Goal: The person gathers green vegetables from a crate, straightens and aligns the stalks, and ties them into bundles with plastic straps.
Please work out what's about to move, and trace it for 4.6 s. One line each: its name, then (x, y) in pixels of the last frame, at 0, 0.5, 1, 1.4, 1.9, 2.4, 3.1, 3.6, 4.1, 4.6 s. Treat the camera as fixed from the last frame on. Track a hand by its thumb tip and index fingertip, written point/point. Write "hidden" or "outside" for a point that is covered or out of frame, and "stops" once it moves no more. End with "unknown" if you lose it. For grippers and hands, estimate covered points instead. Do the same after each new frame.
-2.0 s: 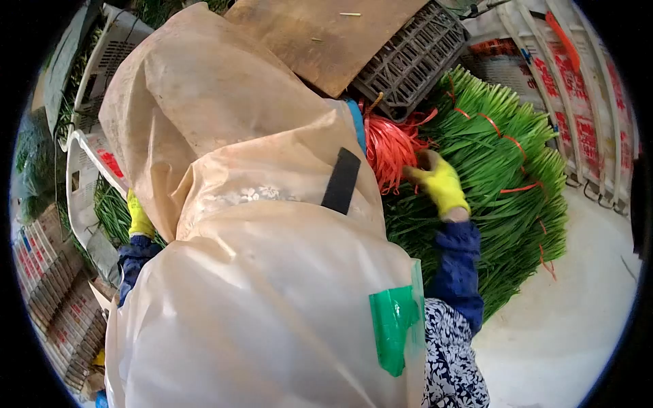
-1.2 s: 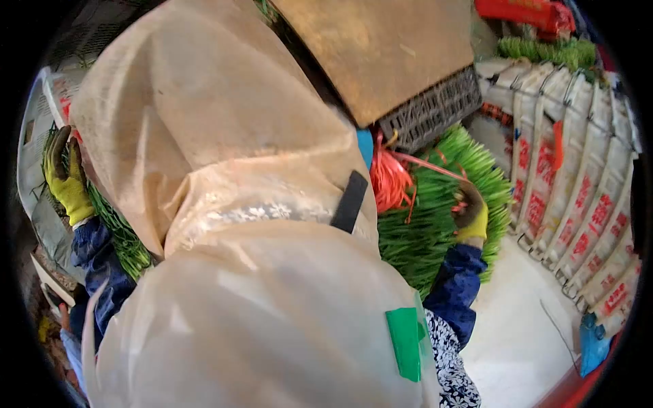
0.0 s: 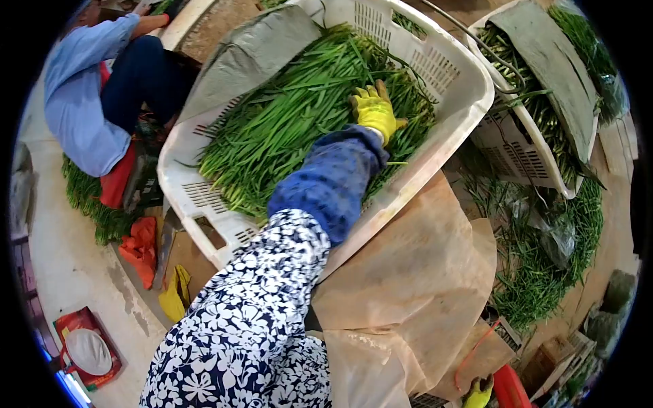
bunch of green chives: hidden (384, 111) (358, 92) (360, 102) (386, 141) (358, 267) (424, 287) (459, 268) (451, 260) (411, 250)
left hand: (403, 121)/(376, 82) (379, 100)/(370, 71) (362, 121)/(329, 72) (369, 130)/(336, 79) (377, 177)/(373, 117) (369, 98)/(384, 97) (367, 305)/(398, 267) (395, 315)/(403, 285) (356, 315)/(366, 309) (332, 298)/(342, 289)
right hand: (478, 378)/(490, 375) (525, 258)/(542, 231) (352, 105)/(367, 83) (380, 90)/(402, 68) (388, 93)/(395, 82) (484, 267)/(489, 211) (530, 271)/(528, 232) (397, 308)/(420, 276) (396, 301)/(415, 268) (480, 259)/(490, 246)

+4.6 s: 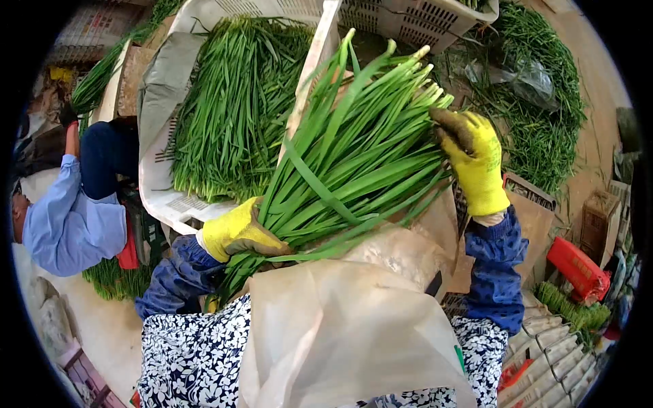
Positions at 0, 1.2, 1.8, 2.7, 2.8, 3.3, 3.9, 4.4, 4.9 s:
bunch of green chives: (347, 163) (355, 167) (347, 159) (362, 158) (362, 160) (357, 158) (361, 160) (370, 147) (367, 131)
left hand: (288, 252)/(296, 239) (289, 251)/(307, 216) (287, 237)/(288, 197) (290, 242)/(292, 194) (290, 238)/(293, 191) (294, 232)/(298, 187) (292, 233)/(298, 193) (297, 239)/(306, 202) (300, 239)/(305, 171)
right hand: (439, 132)/(439, 111) (471, 44)/(487, 18) (478, 48)/(488, 41) (457, 146)/(444, 131) (456, 147)/(445, 132) (476, 129)/(482, 96) (495, 140)/(499, 125) (508, 124)/(512, 122) (471, 137)/(474, 140)

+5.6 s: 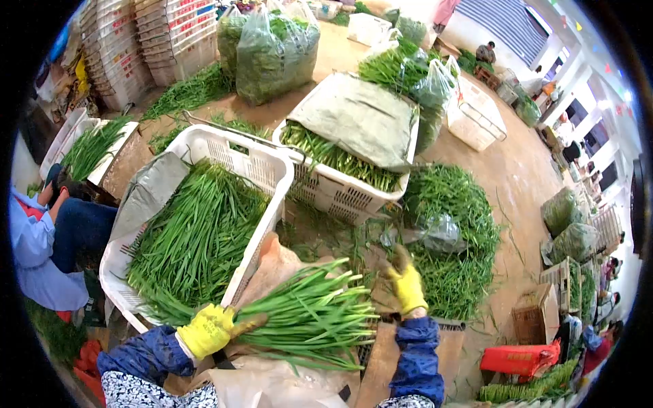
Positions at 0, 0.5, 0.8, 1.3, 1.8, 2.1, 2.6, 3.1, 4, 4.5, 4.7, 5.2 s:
bunch of green chives: (301, 316) (291, 319) (286, 322) (289, 322) (284, 323) (299, 322) (296, 323) (298, 319) (300, 311) (294, 313) stops
left hand: (241, 337)/(261, 317) (240, 329)/(261, 319) (236, 327)/(258, 319) (231, 324)/(251, 313) (232, 324)/(251, 314) (238, 327)/(257, 314) (234, 328)/(255, 313) (234, 331)/(258, 311) (236, 328)/(248, 304) (235, 328)/(249, 304) (236, 329)/(250, 304) (240, 325)/(248, 300)
right hand: (381, 270)/(399, 252) (375, 284)/(384, 265) (339, 304)/(337, 291) (388, 279)/(393, 269) (336, 263)/(332, 260) (359, 270)/(350, 261) (339, 282)/(330, 271) (366, 303)/(373, 283) (415, 256)/(418, 245) (363, 289)/(367, 285) (390, 270)/(397, 265) (401, 277)/(407, 275)

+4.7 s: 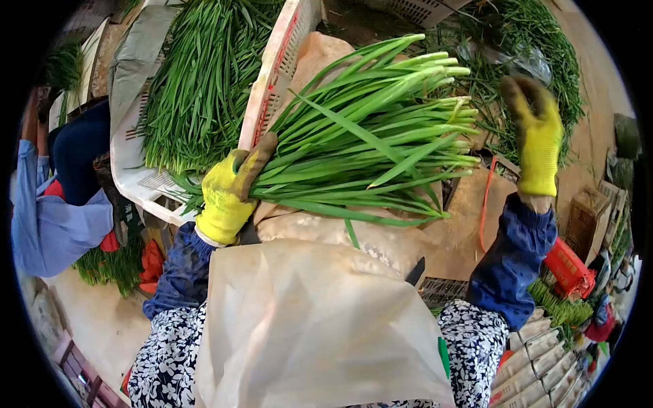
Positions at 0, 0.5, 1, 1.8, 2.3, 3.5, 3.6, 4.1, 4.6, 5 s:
bunch of green chives: (355, 141) (350, 141) (345, 138) (347, 138) (326, 129) (294, 179) (292, 178) (292, 163) (359, 160) (364, 159)
left hand: (262, 180)/(274, 136) (267, 174)/(269, 131) (262, 178)/(268, 132) (264, 173)/(259, 123) (231, 171)/(232, 95) (174, 130)/(235, 72) (162, 146)/(212, 95) (220, 82)/(274, 52) (306, 36)/(346, 26) (308, 44)/(343, 33)
right hand: (508, 89)/(515, 84) (515, 105)/(521, 106) (430, 39)/(437, 35) (550, 129)/(557, 124) (369, 253)/(349, 238) (347, 247)/(373, 148) (352, 250)/(369, 153) (306, 149)/(311, 83) (369, 72)/(366, 42) unknown

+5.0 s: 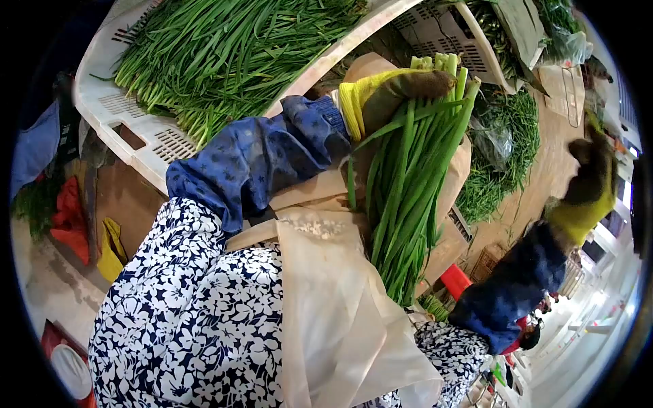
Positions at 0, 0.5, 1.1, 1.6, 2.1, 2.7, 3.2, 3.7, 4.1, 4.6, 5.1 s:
red plastic strap: (428, 246) (428, 246) (428, 246) (428, 246) (428, 246) (428, 246) (428, 246) (428, 246) (428, 246) (427, 264) (420, 255)
bunch of green chives: (413, 178) (405, 179) (403, 169) (410, 187) (432, 209) (491, 138) (572, 264) (492, 343) (410, 310) (403, 382) (428, 286)
left hand: (438, 83)/(440, 81) (441, 100)/(447, 95) (448, 113)/(458, 109) (438, 125)/(456, 124) (438, 113)/(449, 113) unknown
right hand: (584, 143)/(586, 131) (475, 117)/(470, 92) (484, 66)/(477, 51) (500, 72)/(492, 58) (362, 184)/(451, 152) (415, 256)/(430, 260) (548, 217)/(588, 207) (511, 352)/(522, 347) (406, 307)/(414, 304) (410, 375)/(416, 375) (421, 275)/(435, 279)

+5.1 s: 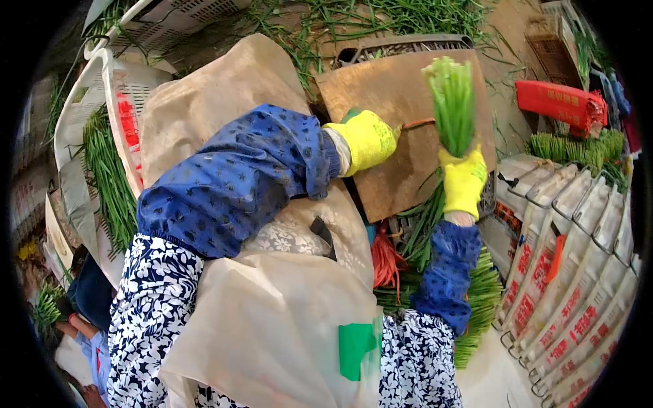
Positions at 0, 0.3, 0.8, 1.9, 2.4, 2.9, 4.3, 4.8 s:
red plastic strap: (414, 124) (469, 119) (469, 119) (469, 119) (469, 119) hidden hidden hidden
bunch of green chives: (451, 153) (432, 143) (434, 156) (435, 183) (435, 183) (435, 183) hidden hidden
left hand: (372, 144)/(393, 123) (402, 101)/(403, 76) (429, 137)/(446, 112) (414, 165)/(449, 143) (458, 147)/(474, 118) (454, 148)/(456, 123) (93, 183)/(72, 189) (87, 192)/(65, 198)
right hand: (434, 147)/(468, 129) (402, 156)/(457, 123) (393, 176)/(449, 147) (483, 185)/(482, 190) (464, 223)/(462, 225) (489, 192)/(503, 182) (65, 181)/(67, 140) (65, 156)/(70, 155)

